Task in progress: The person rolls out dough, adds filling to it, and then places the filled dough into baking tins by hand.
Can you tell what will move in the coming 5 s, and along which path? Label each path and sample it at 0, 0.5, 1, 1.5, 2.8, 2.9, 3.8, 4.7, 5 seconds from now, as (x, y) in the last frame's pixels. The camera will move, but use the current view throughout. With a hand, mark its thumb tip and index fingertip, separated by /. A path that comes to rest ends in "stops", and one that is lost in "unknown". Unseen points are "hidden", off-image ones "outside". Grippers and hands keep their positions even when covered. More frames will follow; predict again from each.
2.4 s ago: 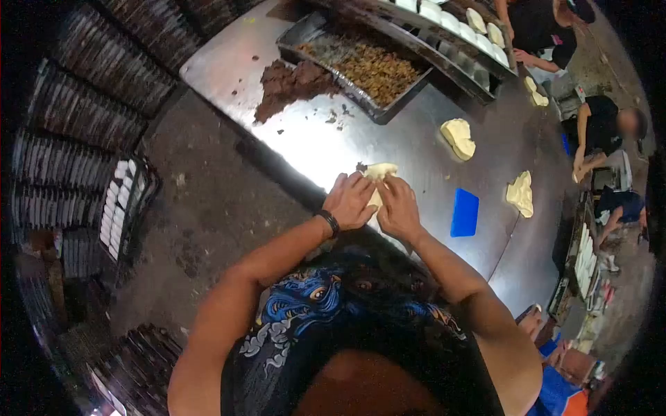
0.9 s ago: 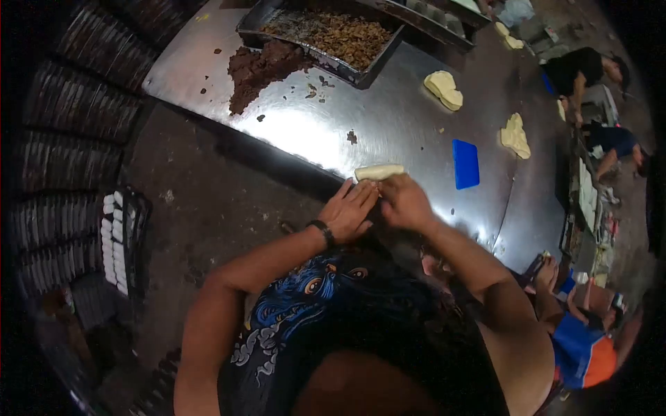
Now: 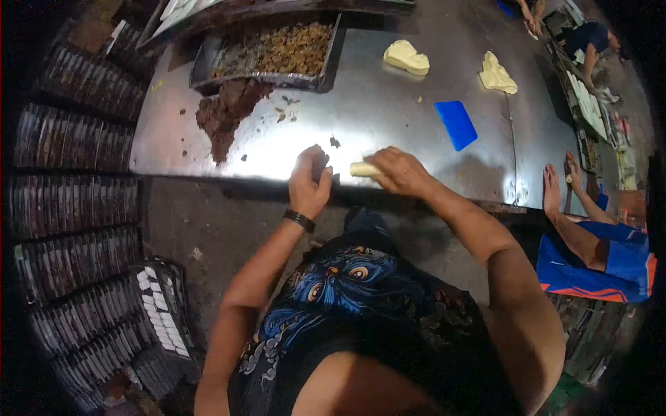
pale dough piece: (373, 170) (393, 100) stops
pale dough piece: (416, 63) (416, 63) (425, 82) (330, 113) (372, 161) (367, 155) (352, 138) stops
left hand: (327, 170)/(319, 149) (308, 141)/(315, 129) (236, 98)/(232, 88) (301, 98)/(310, 102) (371, 152)/(356, 130) (368, 154)/(356, 136) (379, 221)/(381, 189) (262, 116)/(224, 115) (257, 118)/(227, 113)
right hand: (373, 179)/(363, 157) (427, 96)/(433, 85) (429, 84)/(431, 72) (315, 113)/(324, 102) (317, 131)/(318, 132) (266, 114)/(253, 105) (352, 132)/(338, 123) (285, 38)/(263, 35) (281, 36)/(272, 39)

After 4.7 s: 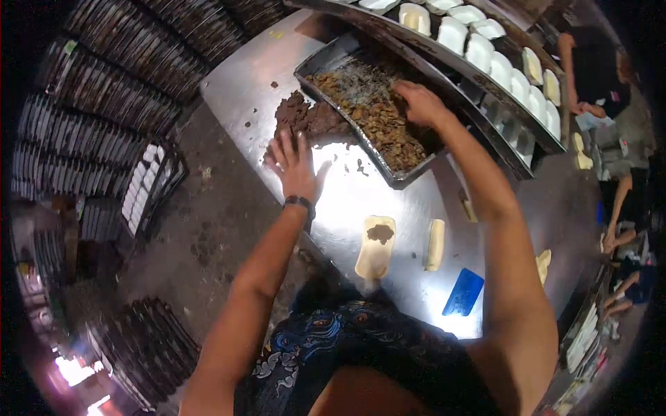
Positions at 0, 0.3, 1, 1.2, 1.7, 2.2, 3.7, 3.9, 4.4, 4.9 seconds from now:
pale dough piece: (376, 248) (376, 248) (376, 248) (376, 248) (376, 247) (373, 253) (352, 269) (350, 284) (364, 278) (436, 243)
pinch of golden-brown filling: hidden (398, 86) (378, 230) (375, 230) (378, 237) hidden hidden hidden hidden hidden
left hand: (328, 162)/(299, 135) (324, 160)/(303, 134) (326, 178)/(324, 152) (327, 191)/(332, 169) (364, 237)/(366, 215) (363, 288)/(364, 269) (335, 324)/(345, 305) (286, 299)/(292, 286) (316, 265)/(319, 263) (422, 260)/(420, 251)
right hand: (408, 105)/(392, 85) (408, 95)/(399, 90) (380, 229)/(379, 218) (375, 236)/(379, 220) (385, 208)/(390, 186) (378, 286)/(371, 272) (348, 262)/(356, 250) (348, 277)/(361, 260) (357, 286)/(365, 265) (453, 277)/(462, 265)

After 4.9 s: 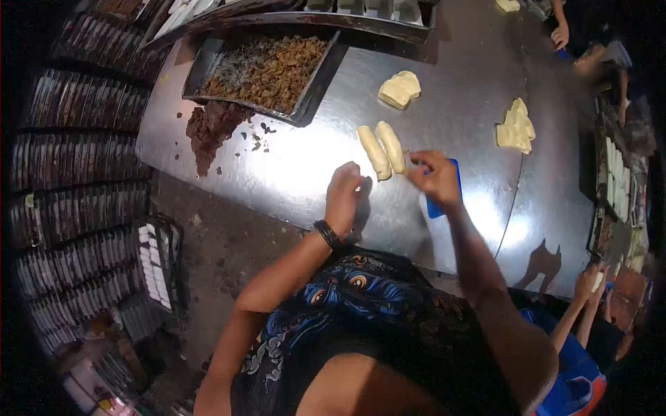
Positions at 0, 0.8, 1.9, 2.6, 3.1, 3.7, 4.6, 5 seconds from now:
pale dough piece: (401, 88) (502, 80) (341, 109) (308, 191) (305, 172) (296, 180) stops
dab of chocolate paste: hidden hidden hidden hidden (232, 135) (293, 170) stops
left hand: (354, 171)/(355, 164) (427, 83)/(410, 70) (215, 181)/(237, 176) (295, 193)/(295, 172) (313, 244)/(315, 213) (246, 199)/(247, 192) (235, 173)/(233, 170) (235, 176)/(233, 173)
right hand: (407, 172)/(412, 155) (502, 77)/(510, 71) (271, 189)/(284, 167) (224, 142)/(217, 133) (229, 137)/(231, 135) (241, 150)/(238, 136) (299, 54)/(291, 48) (273, 47)/(274, 40)

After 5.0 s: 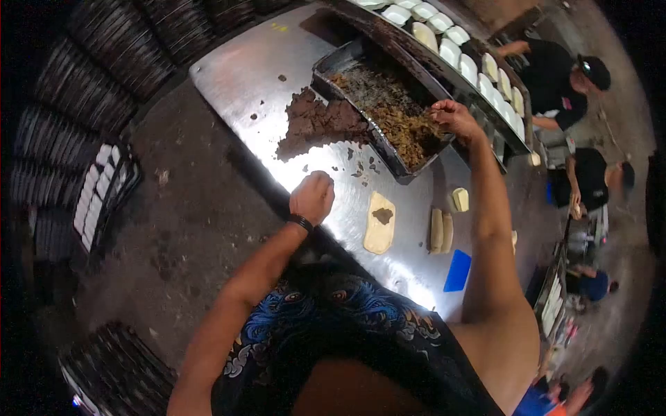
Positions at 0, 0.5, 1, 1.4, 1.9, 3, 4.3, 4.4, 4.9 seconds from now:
pale dough piece: (379, 224) (379, 224) (379, 224) (372, 227) (381, 228) (380, 237) (379, 244) (379, 245) (454, 236)
pinch of golden-brown filling: (435, 116) (414, 125) (432, 165) (379, 213) (383, 215) hidden hidden hidden hidden
left hand: (330, 188)/(329, 184) (332, 190)/(332, 187) (362, 236)/(366, 222) (356, 279)/(370, 269) (360, 222)/(362, 191) (368, 268)/(371, 248) (298, 282)/(299, 271) (311, 277)/(313, 265) (372, 240)/(371, 237)
right hand: (433, 114)/(434, 109) (413, 129)/(415, 122) (432, 158)/(430, 151) (381, 215)/(379, 206) (402, 173)/(398, 162) (381, 267)/(378, 251) (362, 257)/(370, 235) (368, 225)/(385, 201) (451, 251)/(467, 238)

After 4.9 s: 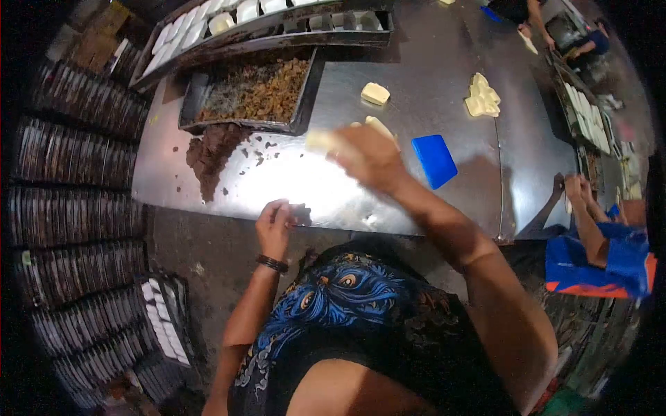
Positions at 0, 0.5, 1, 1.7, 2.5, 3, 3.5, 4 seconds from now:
pale dough piece: (335, 144) (396, 129) stops
pale dough piece: (375, 95) (375, 95) (309, 139) (221, 188) (323, 197) (317, 184) (315, 185) (309, 194)
dab of chocolate paste: hidden hidden hidden hidden hidden (201, 197) (282, 189) (287, 180)
left hand: (286, 206)/(288, 203) (316, 184)/(319, 181) (264, 139)/(276, 135) (214, 238)/(235, 232) (313, 205)/(308, 188) (310, 210)/(302, 188) (337, 266)/(338, 236) (245, 193)/(240, 187)
right hand: (334, 161)/(334, 136) (390, 94)/(395, 85) (291, 148)/(297, 133) (191, 226)/(207, 226) (238, 187)/(241, 184) (216, 190)/(218, 188) (311, 198)/(291, 190) (240, 147)/(236, 137)

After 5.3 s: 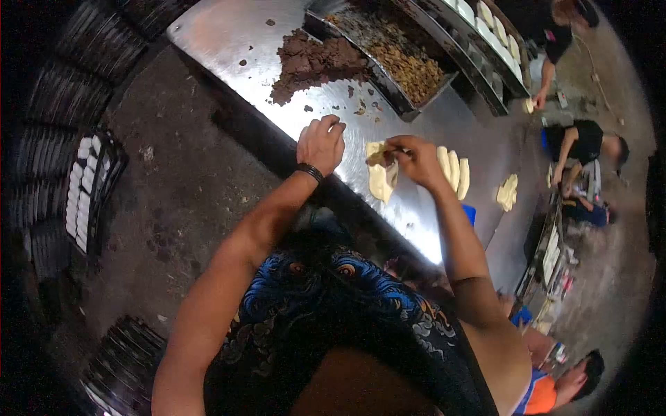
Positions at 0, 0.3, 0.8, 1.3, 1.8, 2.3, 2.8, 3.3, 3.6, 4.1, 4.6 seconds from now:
pale dough piece: (381, 174) (381, 174) (380, 171) (379, 169) (381, 180) (370, 195) (373, 167) (402, 161) (428, 168) stops
pale dough piece: hidden hidden hidden hidden hidden hidden hidden (509, 196) (509, 196) (499, 195) (481, 190)
left hand: (339, 136)/(343, 127) (354, 156)/(351, 131) (379, 159)/(373, 142) (383, 210)/(381, 186) (385, 225)/(381, 192) (379, 234)/(379, 219) (307, 191)/(309, 188) (356, 164)/(355, 153) (409, 165)/(407, 157) (434, 171)/(419, 161) (455, 175)/(449, 165)
right hand: (396, 154)/(390, 139) (391, 143)/(386, 129) (388, 144)/(382, 126) (400, 202)/(394, 186) (399, 210)/(389, 193) (388, 188)/(391, 188) (383, 141)/(402, 121) (416, 174)/(422, 159) (435, 204)/(446, 192) (501, 195)/(498, 203) (480, 193)/(483, 185)

